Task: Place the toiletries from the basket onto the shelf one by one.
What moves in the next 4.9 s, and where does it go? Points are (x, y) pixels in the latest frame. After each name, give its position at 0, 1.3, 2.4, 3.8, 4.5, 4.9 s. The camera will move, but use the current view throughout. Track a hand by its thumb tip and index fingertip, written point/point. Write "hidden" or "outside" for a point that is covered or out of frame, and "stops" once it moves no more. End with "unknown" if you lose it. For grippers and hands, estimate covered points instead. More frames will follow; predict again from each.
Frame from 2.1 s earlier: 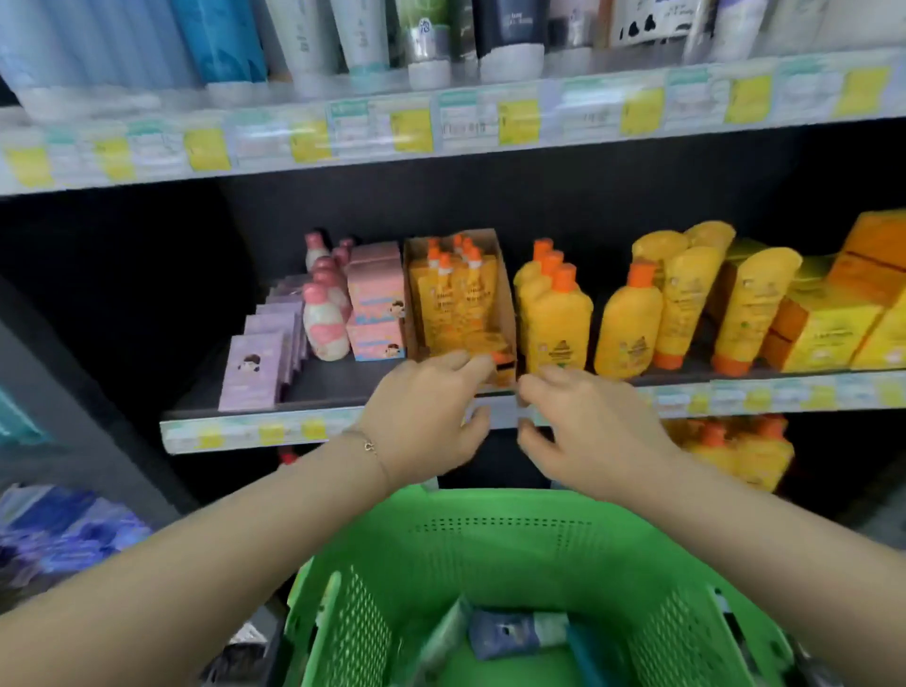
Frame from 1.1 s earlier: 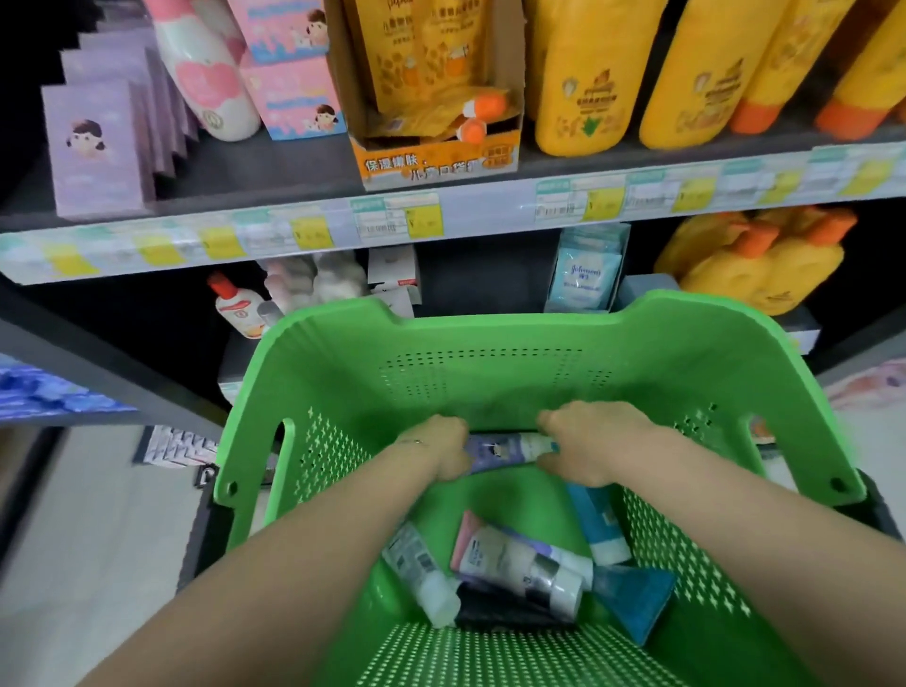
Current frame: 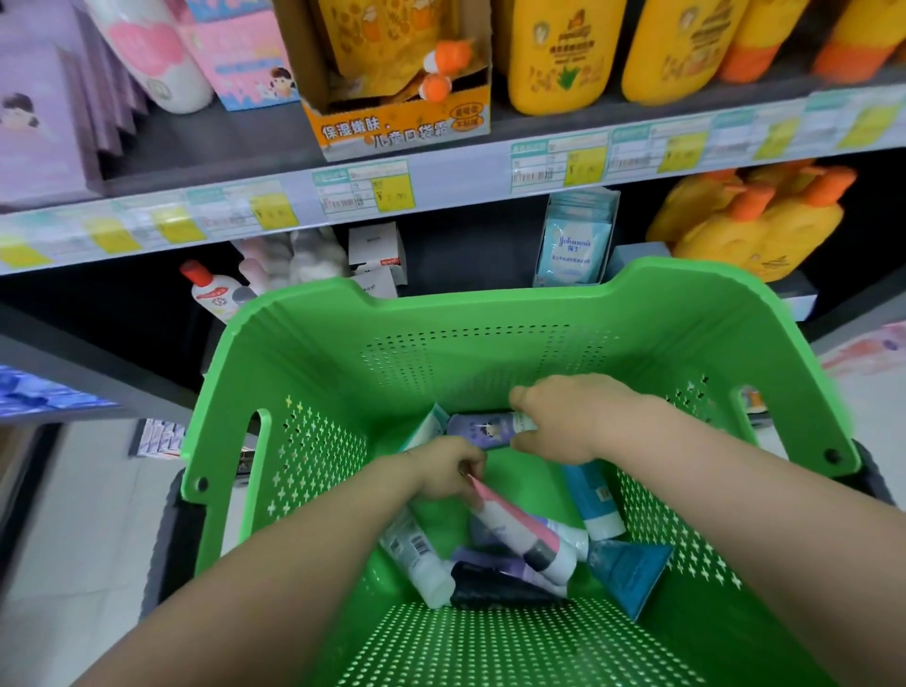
pink Pure Fountain tube: (520, 530) (484, 378) hidden hidden hidden hidden
left hand: (479, 504)/(475, 485) (491, 337)/(478, 290) outside unknown
right hand: (511, 425)/(516, 401) (491, 396)/(467, 339) outside unknown

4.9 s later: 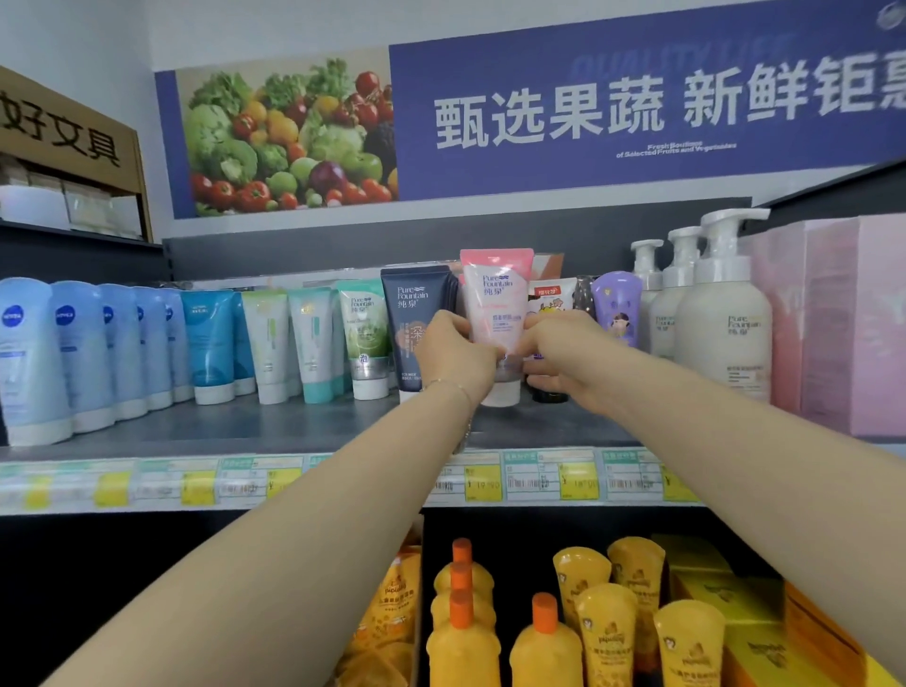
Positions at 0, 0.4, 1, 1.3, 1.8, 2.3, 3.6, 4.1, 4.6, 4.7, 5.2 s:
pink Pure Fountain tube: (497, 320) (484, 306) (478, 302) (480, 303) (485, 329) stops
left hand: (506, 347)/(479, 329) (482, 319)/(509, 329) (480, 307)/(500, 320) (495, 312)/(518, 325) (485, 332)/(492, 337) (367, 454)/(371, 428) outside outside outside outside outside
right hand: (519, 357)/(503, 331) (492, 323)/(490, 325) (482, 306)/(477, 320) (483, 299)/(468, 320) (499, 305)/(505, 331) (366, 451)/(374, 421) outside outside outside outside outside

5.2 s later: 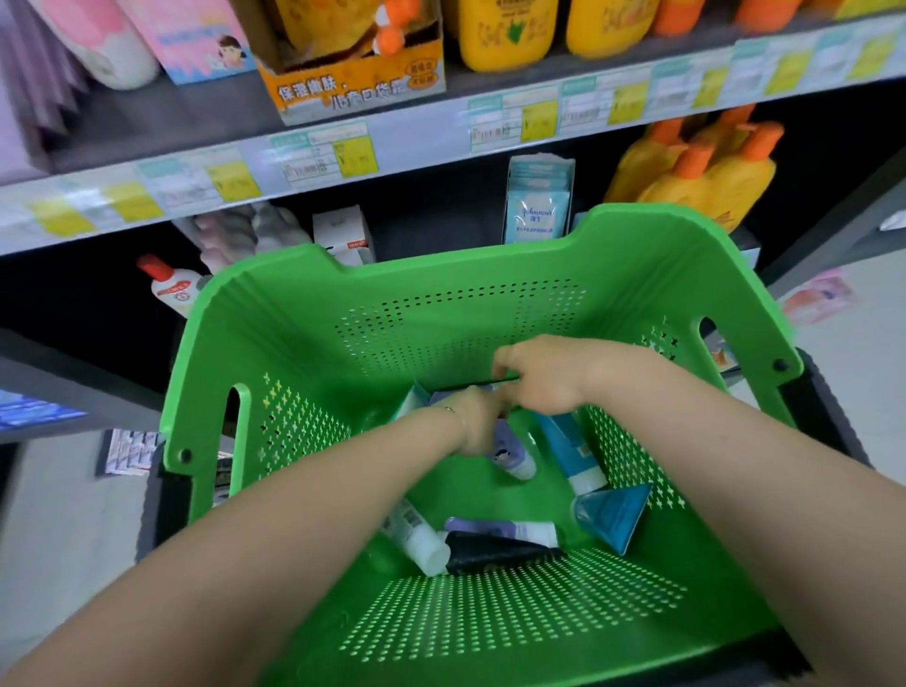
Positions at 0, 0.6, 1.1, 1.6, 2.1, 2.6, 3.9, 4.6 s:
purple cartoon tube with white cap: (508, 448) (459, 368) (445, 301) (420, 78) outside hidden hidden hidden
left hand: (494, 434)/(492, 420) (454, 350)/(455, 334) (448, 264)/(417, 222) (431, 134)/(381, 43) unknown
right hand: (503, 383)/(498, 372) (485, 375)/(483, 338) (443, 309)/(456, 283) (408, 86)/(422, 46) outside unknown

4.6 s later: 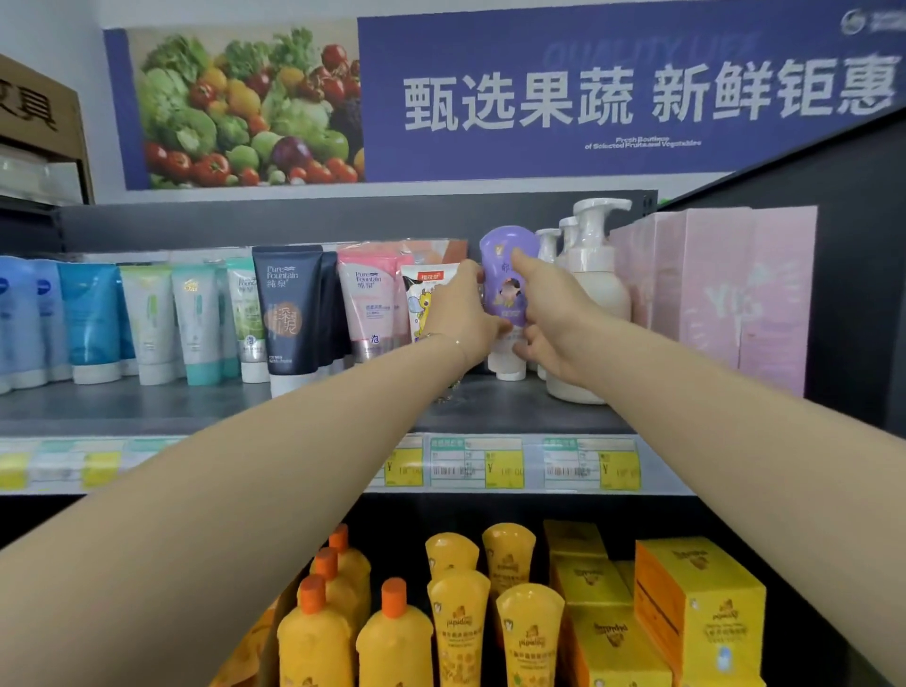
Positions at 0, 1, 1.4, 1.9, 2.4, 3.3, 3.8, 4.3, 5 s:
purple cartoon tube with white cap: (508, 297) (511, 316) stops
left hand: (508, 319)/(494, 286) (492, 339)/(487, 337) (419, 363)/(409, 351) (209, 453)/(212, 426) outside/(104, 686) outside unknown
right hand: (503, 252)/(484, 271) (494, 303)/(498, 329) (425, 355)/(442, 346) (209, 468)/(235, 433) outside outside outside outside outside

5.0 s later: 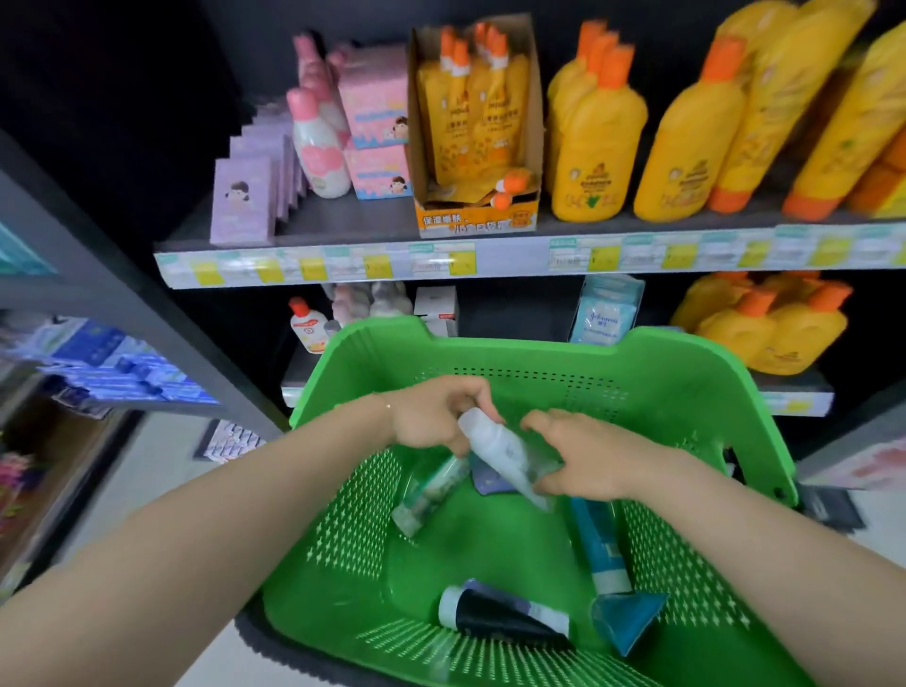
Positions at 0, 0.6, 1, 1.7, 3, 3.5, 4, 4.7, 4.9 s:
white and light green tube: (504, 456) (512, 358) (503, 317) (442, 128) outside outside outside outside outside
left hand: (460, 452)/(486, 423) (476, 362)/(482, 337) (502, 319)/(507, 296) (451, 194)/(446, 160) outside outside outside outside outside
right hand: (531, 488)/(523, 428) (564, 374)/(522, 319) (566, 266)/(483, 255) (468, 146)/(473, 113) outside outside outside outside outside

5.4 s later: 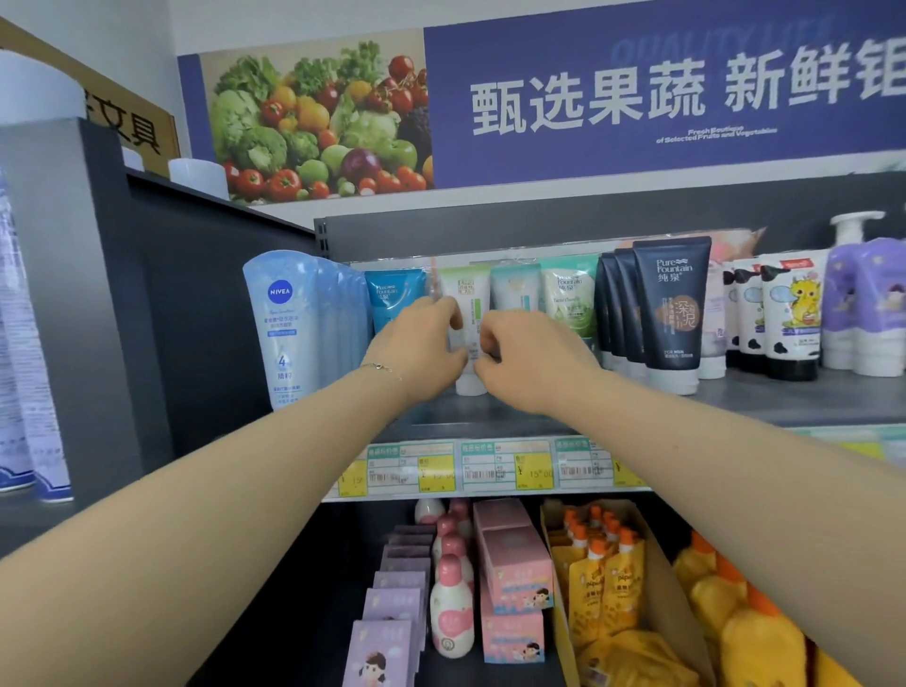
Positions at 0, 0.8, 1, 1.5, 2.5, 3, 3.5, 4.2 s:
left hand: (464, 341)/(460, 320) (624, 584)/(610, 537) (664, 666)/(633, 610) outside outside unknown
right hand: (478, 348)/(487, 351) (652, 594)/(654, 575) (691, 667)/(683, 638) outside outside outside outside outside

